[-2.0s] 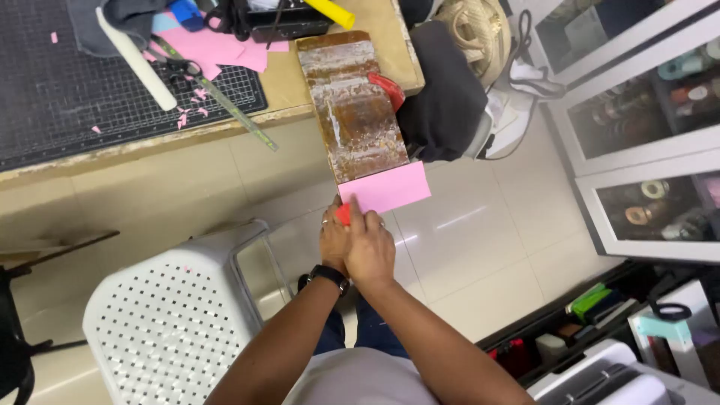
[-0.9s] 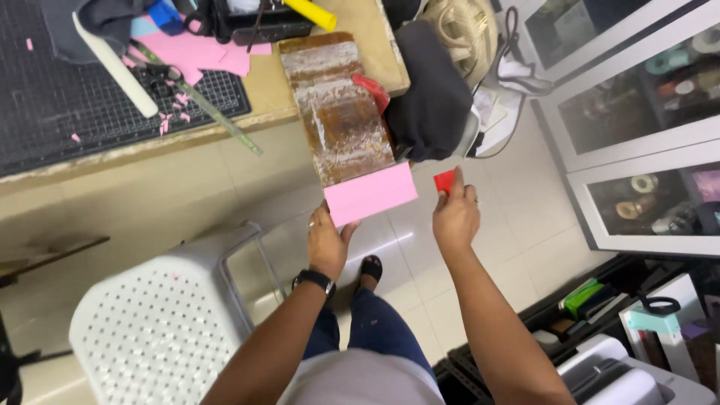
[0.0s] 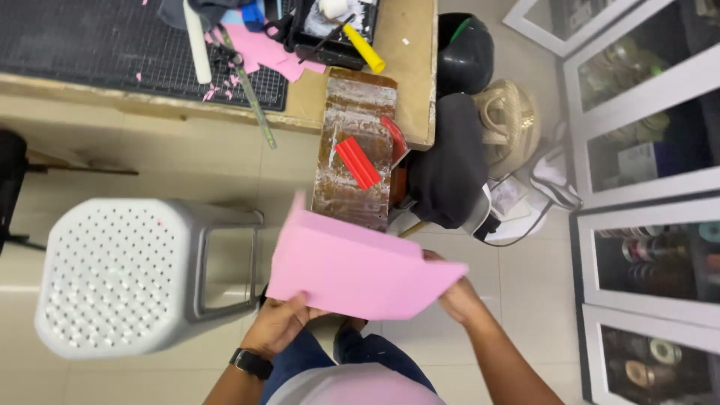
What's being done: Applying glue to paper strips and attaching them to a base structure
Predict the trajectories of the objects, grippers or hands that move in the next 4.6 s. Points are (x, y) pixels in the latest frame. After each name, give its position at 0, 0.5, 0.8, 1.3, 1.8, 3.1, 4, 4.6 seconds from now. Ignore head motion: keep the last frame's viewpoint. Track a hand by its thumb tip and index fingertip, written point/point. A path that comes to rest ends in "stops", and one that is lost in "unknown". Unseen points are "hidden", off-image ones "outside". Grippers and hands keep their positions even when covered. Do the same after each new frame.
pink paper-covered cardboard piece: (354, 268) (329, 257) (349, 257) (356, 238) (356, 249) (356, 257) (352, 257) (350, 257)
yellow-handled glue roller: (353, 37) (353, 37) (353, 37) (354, 25) outside (369, 244) (350, 237) (410, 262)
left hand: (304, 296)/(309, 267) (309, 283)/(322, 281) (333, 241)/(344, 239) (358, 232)/(338, 228) (351, 246)/(346, 245) (340, 256)/(343, 248) (336, 260)/(340, 254) (334, 261)/(337, 255)
right hand: (435, 256)/(428, 243) (347, 260)/(331, 249) (368, 241)/(355, 232) (355, 47)/(359, 28) outside (397, 238)/(375, 237) (376, 234)/(353, 223) (431, 256)/(409, 250)

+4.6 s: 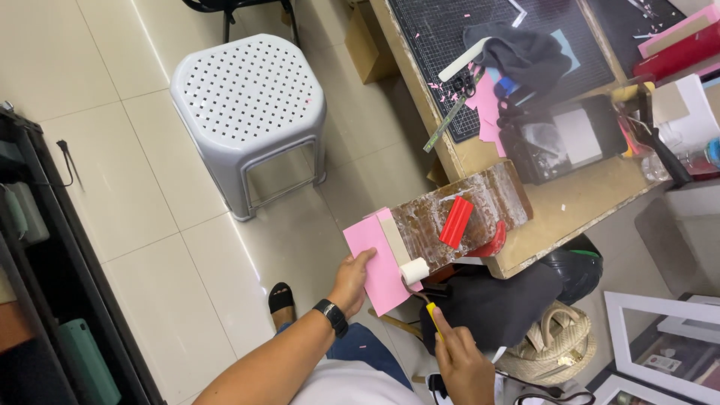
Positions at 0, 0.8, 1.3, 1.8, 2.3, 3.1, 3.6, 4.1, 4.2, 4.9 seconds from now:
pink paper-covered cardboard piece: (382, 261) (379, 262) (380, 261) (381, 262) (381, 262) (381, 261) (383, 259) (388, 259) (389, 257) (403, 193)
red plastic squeegee: (456, 222) (456, 222) (456, 222) (456, 222) (456, 222) (456, 222) (456, 222) (456, 222) (456, 222) (428, 300)
yellow-handled glue roller: (432, 309) (414, 271) (441, 327) (445, 330) (458, 331) (427, 303) (462, 316) (556, 165) (552, 160) (552, 160)
left hand: (373, 249)/(376, 250) (372, 250)/(372, 251) (371, 249)/(370, 250) (372, 250)/(370, 248) (372, 250)/(372, 248) (372, 250)/(372, 248) (374, 250)/(377, 249) (386, 255)/(384, 248) (389, 255)/(386, 247) (395, 253)/(425, 240)
right hand: (437, 330)/(435, 305) (422, 298)/(419, 274) (449, 357)/(448, 329) (450, 360)/(453, 334) (465, 358)/(466, 335) (436, 333)/(433, 306) (466, 346)/(470, 317) (551, 169)/(562, 166) (510, 182)/(519, 184) (445, 288)/(437, 277)

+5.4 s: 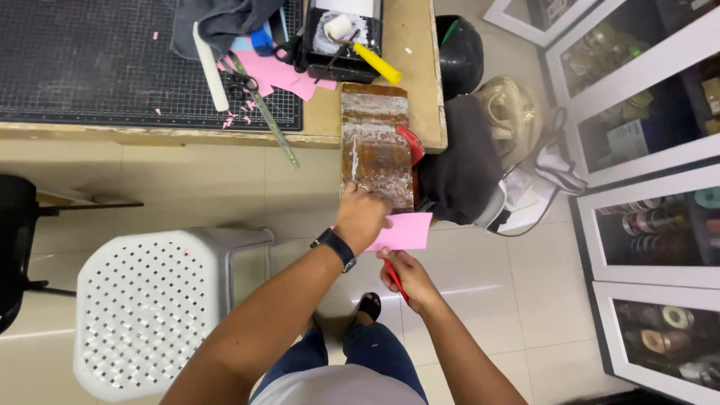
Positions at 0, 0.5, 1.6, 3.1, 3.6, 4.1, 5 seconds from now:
pink paper-covered cardboard piece: (402, 232) (400, 227) (388, 223) (383, 226) (382, 225) (389, 225) (398, 224)
red plastic squeegee: (395, 279) (394, 266) (404, 239) (400, 233) (408, 233) (365, 229) (336, 227)
left hand: (388, 226)/(385, 212) (387, 220)/(385, 207) (369, 247)/(384, 214) (372, 250)/(368, 202) (372, 251)/(336, 209) (362, 251)/(339, 209) (365, 252)/(346, 219)
right hand: (383, 248)/(381, 263) (398, 237)/(379, 254) (411, 251)/(411, 226) (400, 247)/(411, 227) (406, 246)/(423, 234) (364, 245)/(376, 215) (349, 232)/(330, 215)

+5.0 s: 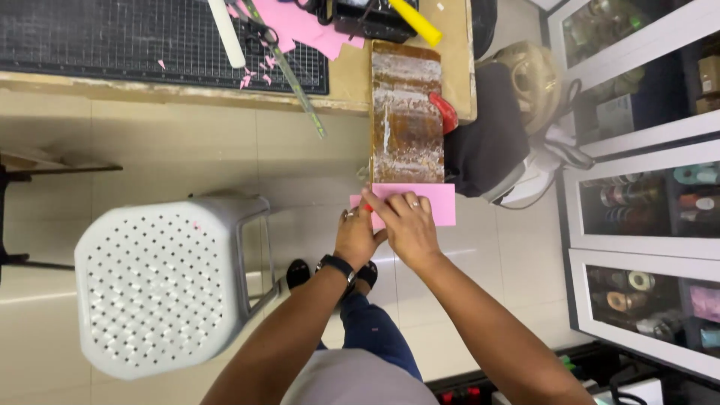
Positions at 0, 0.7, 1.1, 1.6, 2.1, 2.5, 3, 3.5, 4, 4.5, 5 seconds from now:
pink paper-covered cardboard piece: (425, 202) (409, 206) (409, 204) (413, 203) (414, 206) (418, 202) (414, 205) (417, 204) (404, 205) (406, 207) (398, 206)
red plastic squeegee: (368, 207) (430, 210) (430, 211) (377, 214) (392, 214) (397, 209) (469, 210) (397, 211) (441, 219) (429, 215) (407, 202)
right hand: (384, 214)/(366, 195) (435, 224)/(440, 204) (425, 227)/(448, 203) (375, 227)/(391, 199) (393, 231)/(409, 199) (404, 231)/(410, 196) (468, 224)/(483, 198) (400, 236)/(404, 202) (446, 225)/(441, 217) (439, 224)/(432, 216) (417, 207)/(409, 199)

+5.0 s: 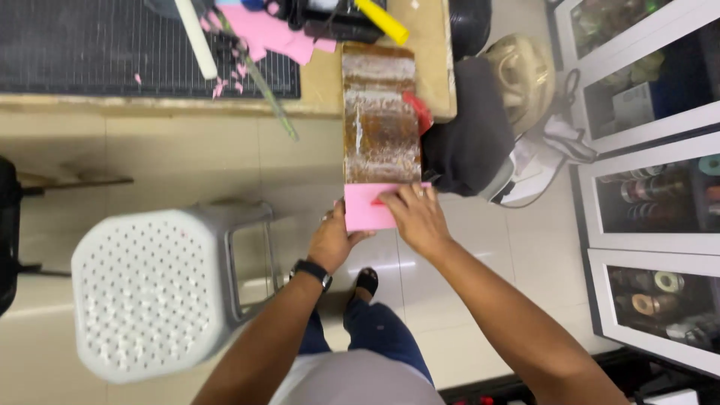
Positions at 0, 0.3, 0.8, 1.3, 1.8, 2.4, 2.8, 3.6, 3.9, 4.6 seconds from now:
pink paper-covered cardboard piece: (374, 207) (375, 201) (386, 196) (392, 201) (392, 198) (390, 198) (382, 198) (386, 201) (394, 202) (382, 206)
red plastic squeegee: (379, 202) (364, 208) (348, 216) (343, 228) (346, 227) (350, 226) (375, 209) (394, 212) (365, 210) (424, 207)
right hand: (389, 207)/(382, 200) (376, 216)/(370, 207) (363, 222)/(355, 215) (360, 230)/(352, 225) (356, 231)/(343, 225) (361, 229)/(349, 216) (385, 221)/(375, 198) (394, 227)/(403, 205) (370, 227)/(376, 200) (433, 221)/(425, 199)

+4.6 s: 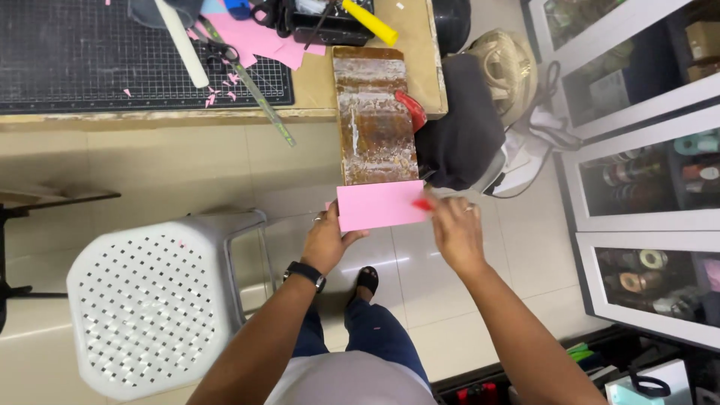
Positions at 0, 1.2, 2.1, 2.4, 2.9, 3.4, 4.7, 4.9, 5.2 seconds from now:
red plastic squeegee: (423, 204) (386, 206) (374, 209) (395, 208) (376, 211) (355, 212) (417, 208) (435, 201) (348, 212)
left hand: (370, 230)/(340, 200) (372, 230)/(340, 201) (371, 233)/(344, 203) (373, 230)/(343, 199) (365, 231)/(341, 200) (355, 232)/(341, 204) (372, 228)/(343, 200) (371, 229)/(343, 202) (359, 230)/(340, 205)
right hand: (432, 218)/(424, 196) (396, 211)/(384, 199) (380, 227)/(383, 202) (397, 223)/(406, 202) (370, 224)/(382, 209) (352, 227)/(363, 206) (416, 225)/(421, 202) (429, 213)/(441, 197) (349, 228)/(354, 206)

